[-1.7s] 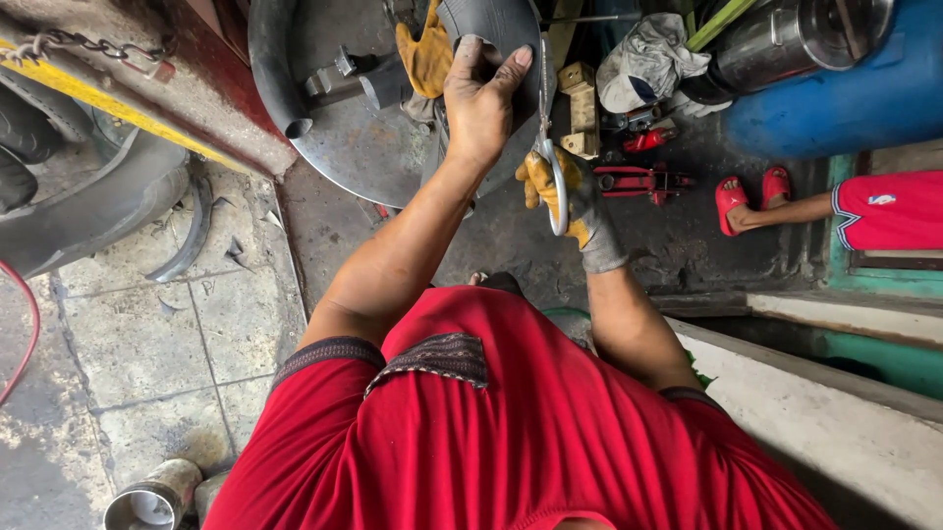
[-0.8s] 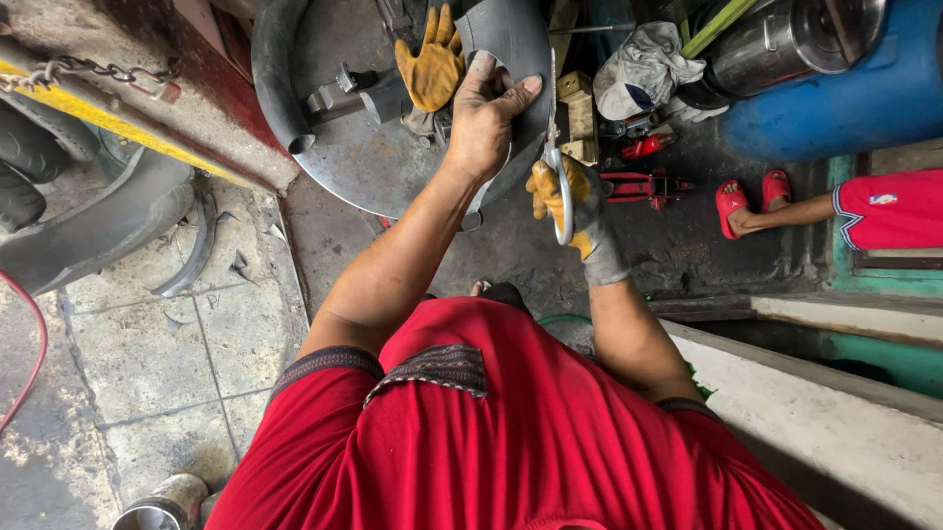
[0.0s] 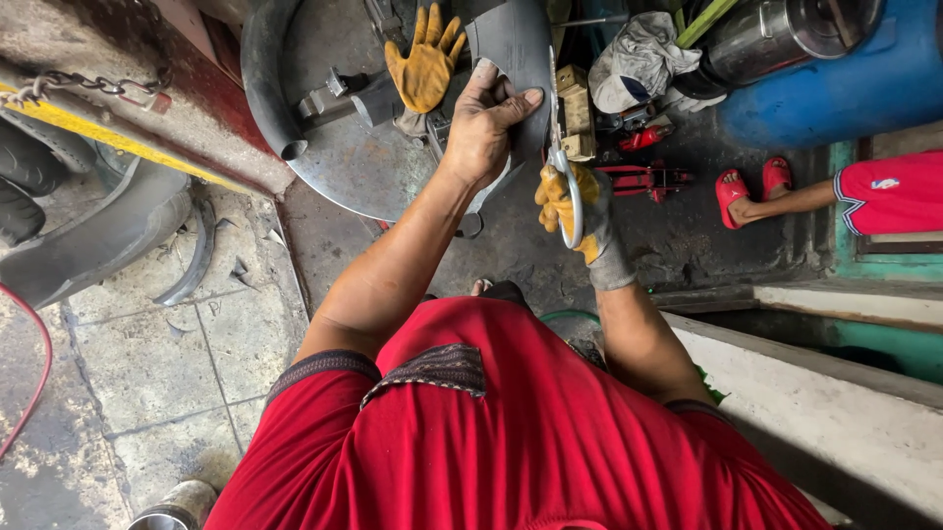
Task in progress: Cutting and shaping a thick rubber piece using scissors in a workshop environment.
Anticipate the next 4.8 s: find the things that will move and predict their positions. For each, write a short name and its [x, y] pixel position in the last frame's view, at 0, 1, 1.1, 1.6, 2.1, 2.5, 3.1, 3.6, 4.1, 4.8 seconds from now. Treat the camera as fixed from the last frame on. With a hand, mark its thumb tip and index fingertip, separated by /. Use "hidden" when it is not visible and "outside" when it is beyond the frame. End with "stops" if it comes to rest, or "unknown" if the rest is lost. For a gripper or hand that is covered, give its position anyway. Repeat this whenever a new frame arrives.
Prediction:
dark gray rubber piece: [516, 56] [543, 92] [546, 91] [548, 109] [550, 107] [552, 107] [563, 113] [563, 110] [560, 110] [560, 91]
large silver scissors: [558, 155] [569, 175] [569, 180] [568, 189] [574, 193] [573, 198] stops
left hand: [535, 94]/[502, 95] [555, 127]/[527, 117] [552, 121]/[541, 106] [565, 135]/[540, 123] [559, 129]/[551, 111] [568, 135]/[563, 108] [574, 141]/[570, 114] [571, 135]/[546, 135] [571, 135]/[540, 135] [575, 125]/[545, 122]
right hand: [545, 168]/[543, 177] [558, 197]/[558, 195] [556, 201]/[552, 203] [549, 203]/[552, 225] [558, 217]/[565, 220] [557, 222]/[562, 218] [568, 226]/[571, 228] [563, 220]/[560, 235] [565, 221]/[570, 223] [564, 210]/[559, 226]

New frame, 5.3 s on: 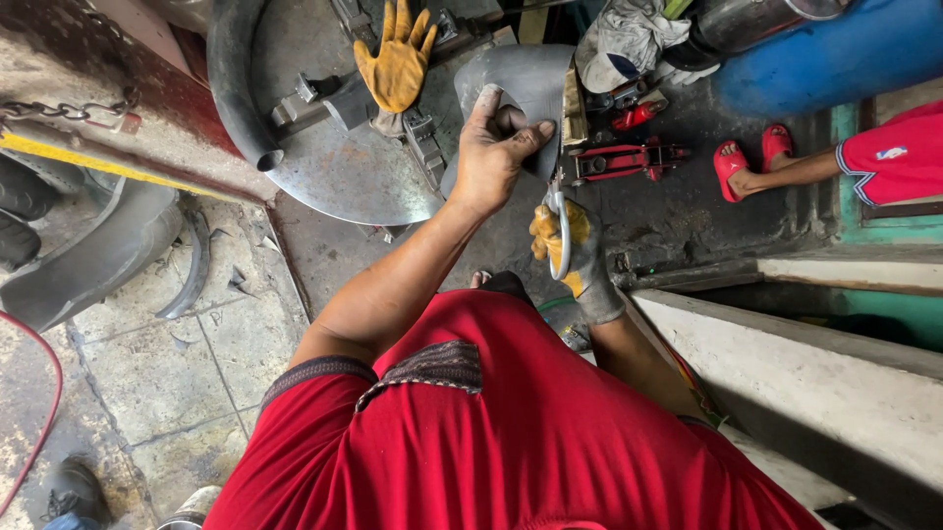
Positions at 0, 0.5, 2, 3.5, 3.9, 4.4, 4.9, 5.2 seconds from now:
dark gray rubber piece: [528, 85] [538, 95] [539, 95] [569, 132] [574, 138] [578, 154] [565, 144] [567, 148]
large silver scissors: [558, 194] [575, 184] [572, 188] [589, 207] [589, 215] stops
left hand: [547, 124]/[514, 114] [554, 135]/[525, 105] [557, 125]/[528, 119] [591, 166]/[575, 135] [590, 167]/[580, 143] [596, 185]/[592, 151] [581, 161]/[579, 144] [587, 166]/[587, 146]
right hand: [538, 206]/[545, 218] [549, 196]/[547, 213] [547, 214]/[554, 209] [575, 220]/[574, 246] [567, 222]/[570, 246] [576, 225]/[578, 248] [570, 233]/[575, 260] [574, 229]/[581, 254]

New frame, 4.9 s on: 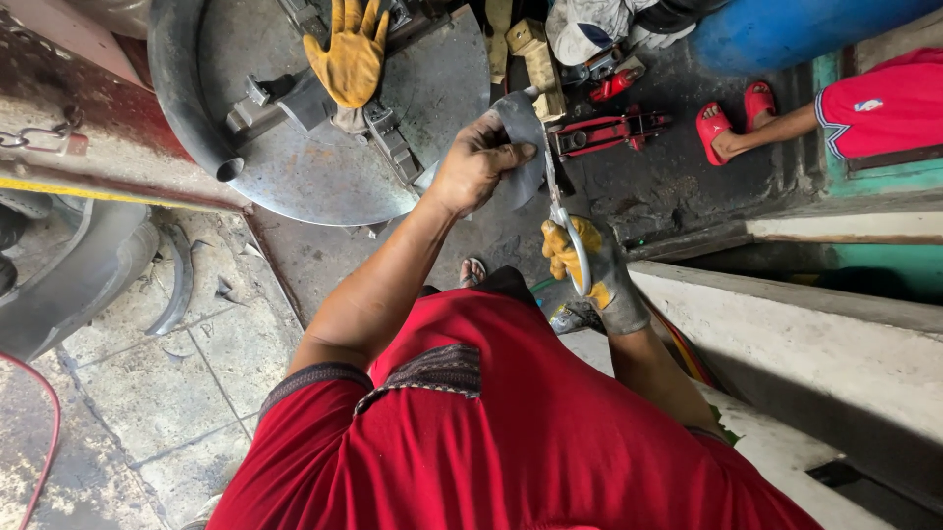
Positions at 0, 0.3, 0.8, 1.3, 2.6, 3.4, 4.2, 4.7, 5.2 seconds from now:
dark gray rubber piece: [523, 132] [525, 136] [527, 140] [525, 86] [521, 222] [590, 148] [562, 168] [568, 81] [533, 50]
large silver scissors: [557, 209] [558, 207] [559, 204] [621, 116] [578, 156] [740, 111] [620, 183] [625, 192] [707, 176]
left hand: [541, 148]/[537, 131] [548, 154]/[546, 132] [544, 164]/[540, 139] [545, 103]/[512, 89] [519, 233]/[532, 242] [490, 163]/[490, 167] [531, 155]/[544, 166] [563, 90]/[543, 108] [531, 60]/[529, 58]
right hand: [542, 222]/[549, 249] [544, 217]/[554, 243] [540, 217]/[549, 241] [560, 160]/[571, 137] [543, 208]/[544, 194] [665, 145]/[672, 127] [567, 208]/[578, 194] [572, 210]/[580, 200] [633, 200]/[644, 189]

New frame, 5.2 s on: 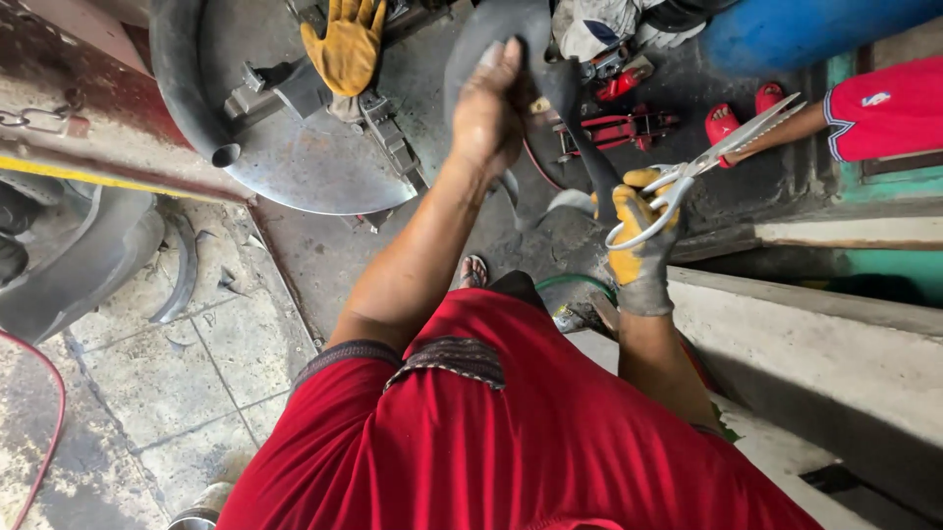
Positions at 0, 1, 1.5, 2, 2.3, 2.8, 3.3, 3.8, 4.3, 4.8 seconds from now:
dark gray rubber piece: [519, 38] [545, 97] [515, 42] [566, 76] [555, 47] [557, 50] [558, 44] [553, 46] stops
large silver scissors: [693, 169] [662, 131] [641, 62] [678, 83] [586, 188] [582, 163] [586, 154] stops
left hand: [516, 49]/[517, 48] [551, 84]/[516, 96] [537, 55]/[508, 70] [566, 63]/[557, 66] [564, 82]/[548, 62] [569, 74]/[537, 77] [568, 71]/[554, 36] [568, 78]/[552, 45] [571, 76]/[539, 80] [568, 82]/[538, 81]
right hand: [619, 193]/[631, 182] [590, 162]/[610, 135] [583, 87]/[608, 67] [627, 102]/[625, 99] [572, 205]/[559, 209] [572, 180]/[551, 198] [576, 169]/[552, 189] [571, 164]/[553, 187] [571, 170]/[559, 183] [572, 167]/[556, 192]

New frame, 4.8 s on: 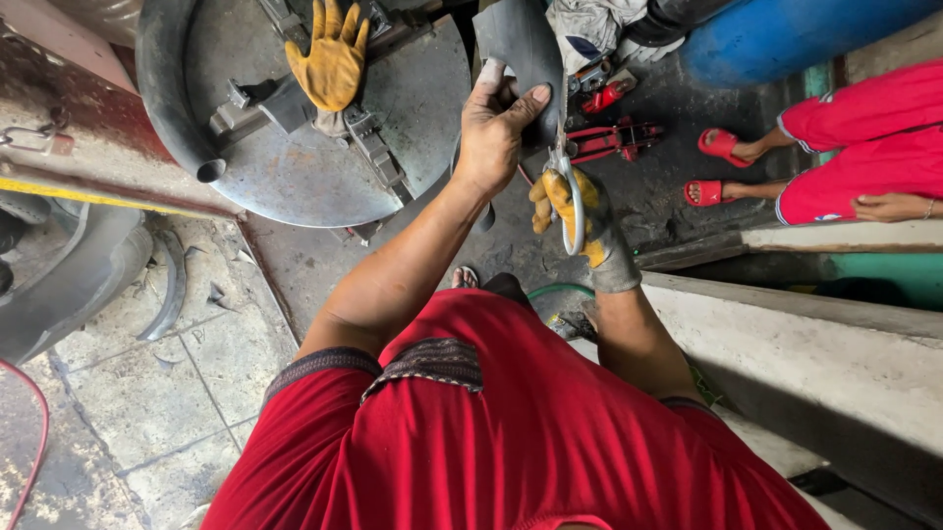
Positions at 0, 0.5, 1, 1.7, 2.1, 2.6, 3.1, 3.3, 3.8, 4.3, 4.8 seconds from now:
dark gray rubber piece: [525, 59] [518, 59] [511, 64] [526, 84] [532, 87] [548, 99] [558, 102] [560, 103] [566, 100] [574, 92] [585, 131]
large silver scissors: [563, 159] [554, 161] [544, 166] [557, 165] [558, 174] [573, 178] [575, 185] [577, 187] [580, 189] [579, 187] [621, 151]
left hand: [543, 92]/[514, 91] [536, 101]/[511, 81] [518, 88]/[497, 65] [538, 110]/[518, 71] [552, 110]/[536, 72] [564, 129]/[555, 79] [570, 129]/[567, 87] [573, 136]/[569, 95] [577, 119]/[571, 85] [588, 132]/[570, 86] [586, 182]/[588, 133]
right hand: [550, 174]/[536, 199] [541, 176]/[531, 199] [532, 186]/[527, 201] [544, 180]/[535, 197] [544, 191]/[536, 199] [562, 196]/[553, 212] [562, 196]/[554, 215] [560, 200]/[557, 225] [562, 208]/[558, 213] [557, 198]/[556, 216] [563, 169]/[579, 167]

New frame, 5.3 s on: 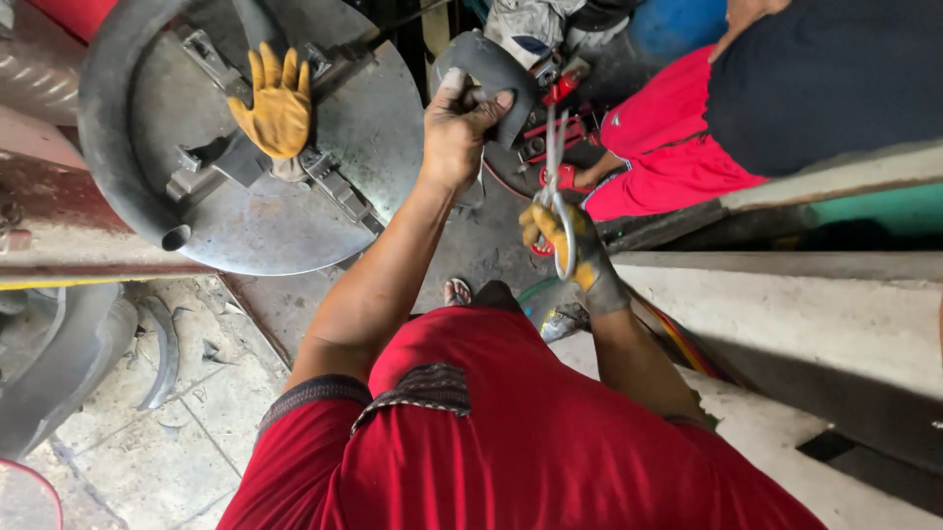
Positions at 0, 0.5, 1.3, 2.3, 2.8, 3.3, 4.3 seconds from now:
dark gray rubber piece: [489, 74] [512, 74] [491, 79] [490, 96] [490, 106] [486, 113] [503, 133]
large silver scissors: [553, 191] [544, 169] [534, 172] [532, 181] [529, 188] [526, 192] [533, 200]
left hand: [506, 95]/[478, 95] [528, 106]/[505, 95] [511, 98]/[480, 91] [508, 119]/[488, 79] [505, 128]/[498, 93] [503, 129]/[497, 101] [524, 157]/[510, 106]
right hand: [532, 205]/[525, 218] [531, 186]/[517, 209] [517, 181]/[513, 215] [517, 192]/[515, 210] [515, 200]/[513, 220] [512, 209]/[508, 218] [511, 217]/[523, 237]

